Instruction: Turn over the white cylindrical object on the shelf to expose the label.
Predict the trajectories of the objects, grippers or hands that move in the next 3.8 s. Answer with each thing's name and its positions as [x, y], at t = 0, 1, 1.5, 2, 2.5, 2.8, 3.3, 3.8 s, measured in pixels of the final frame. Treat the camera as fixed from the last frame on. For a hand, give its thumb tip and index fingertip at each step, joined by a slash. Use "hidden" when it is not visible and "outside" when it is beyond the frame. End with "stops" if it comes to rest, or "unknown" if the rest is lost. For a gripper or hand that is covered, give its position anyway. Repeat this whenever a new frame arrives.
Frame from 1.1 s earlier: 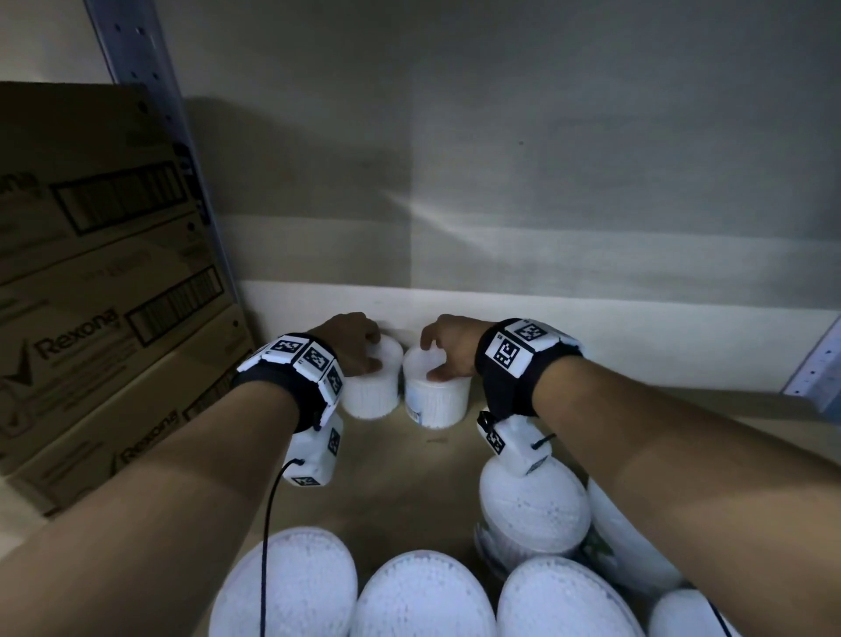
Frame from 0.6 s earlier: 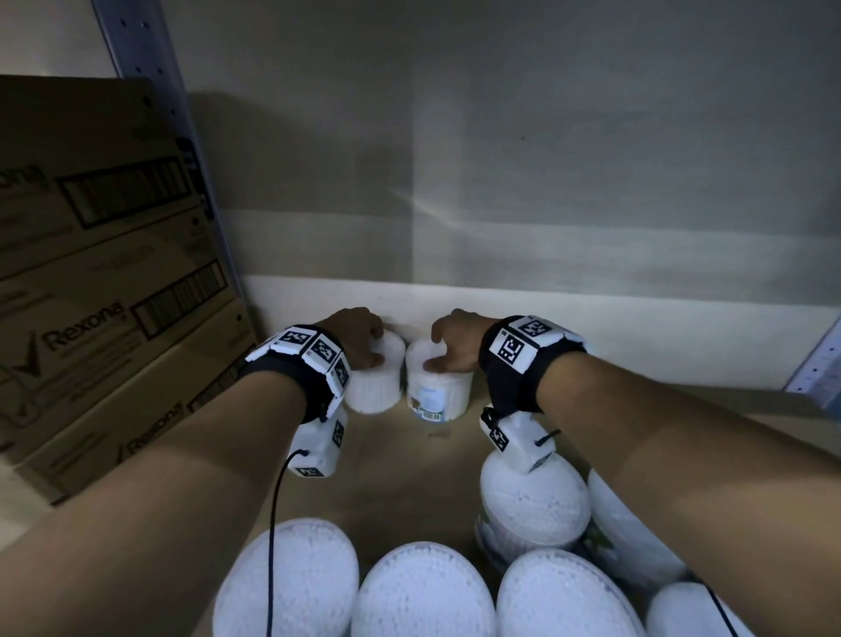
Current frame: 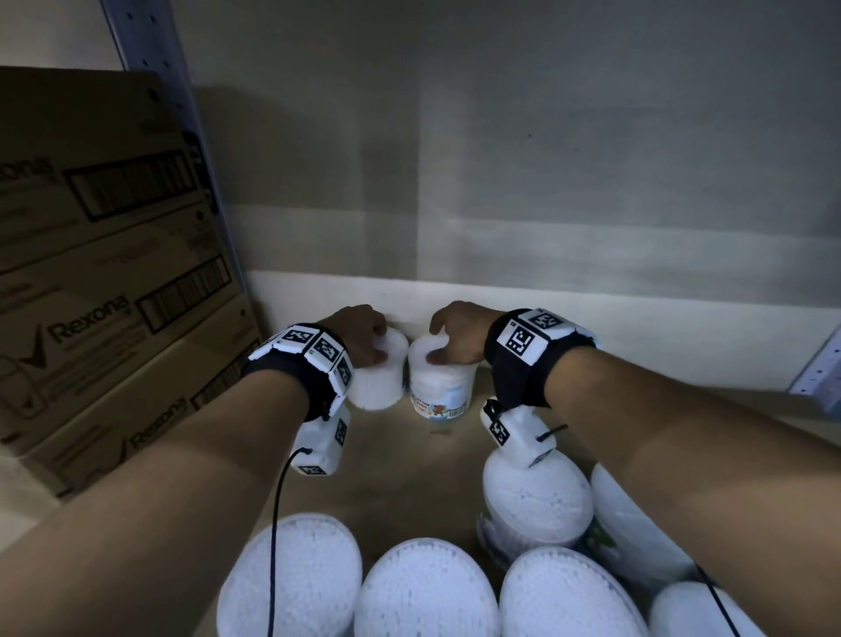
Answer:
white cylindrical cotton bud tub: [377, 373] [377, 376] [378, 375] [378, 374] [379, 374] [380, 374] [376, 382] [348, 448]
white cylindrical cotton bud tub: [442, 378] [443, 379] [443, 379] [442, 378] [442, 378] [442, 379] [438, 393] [425, 462]
left hand: [385, 350]/[381, 326] [367, 360]/[396, 339] [400, 349]/[385, 327] [379, 344]/[389, 328] [381, 356]/[391, 328] [395, 350]/[385, 323] [386, 361]/[390, 331] [359, 428]/[366, 389]
right hand: [428, 357]/[432, 329] [440, 374]/[431, 336] [440, 372]/[431, 336] [442, 376]/[433, 340] [437, 391]/[426, 346] [441, 386]/[434, 344] [428, 404]/[426, 354] [418, 478]/[419, 418]

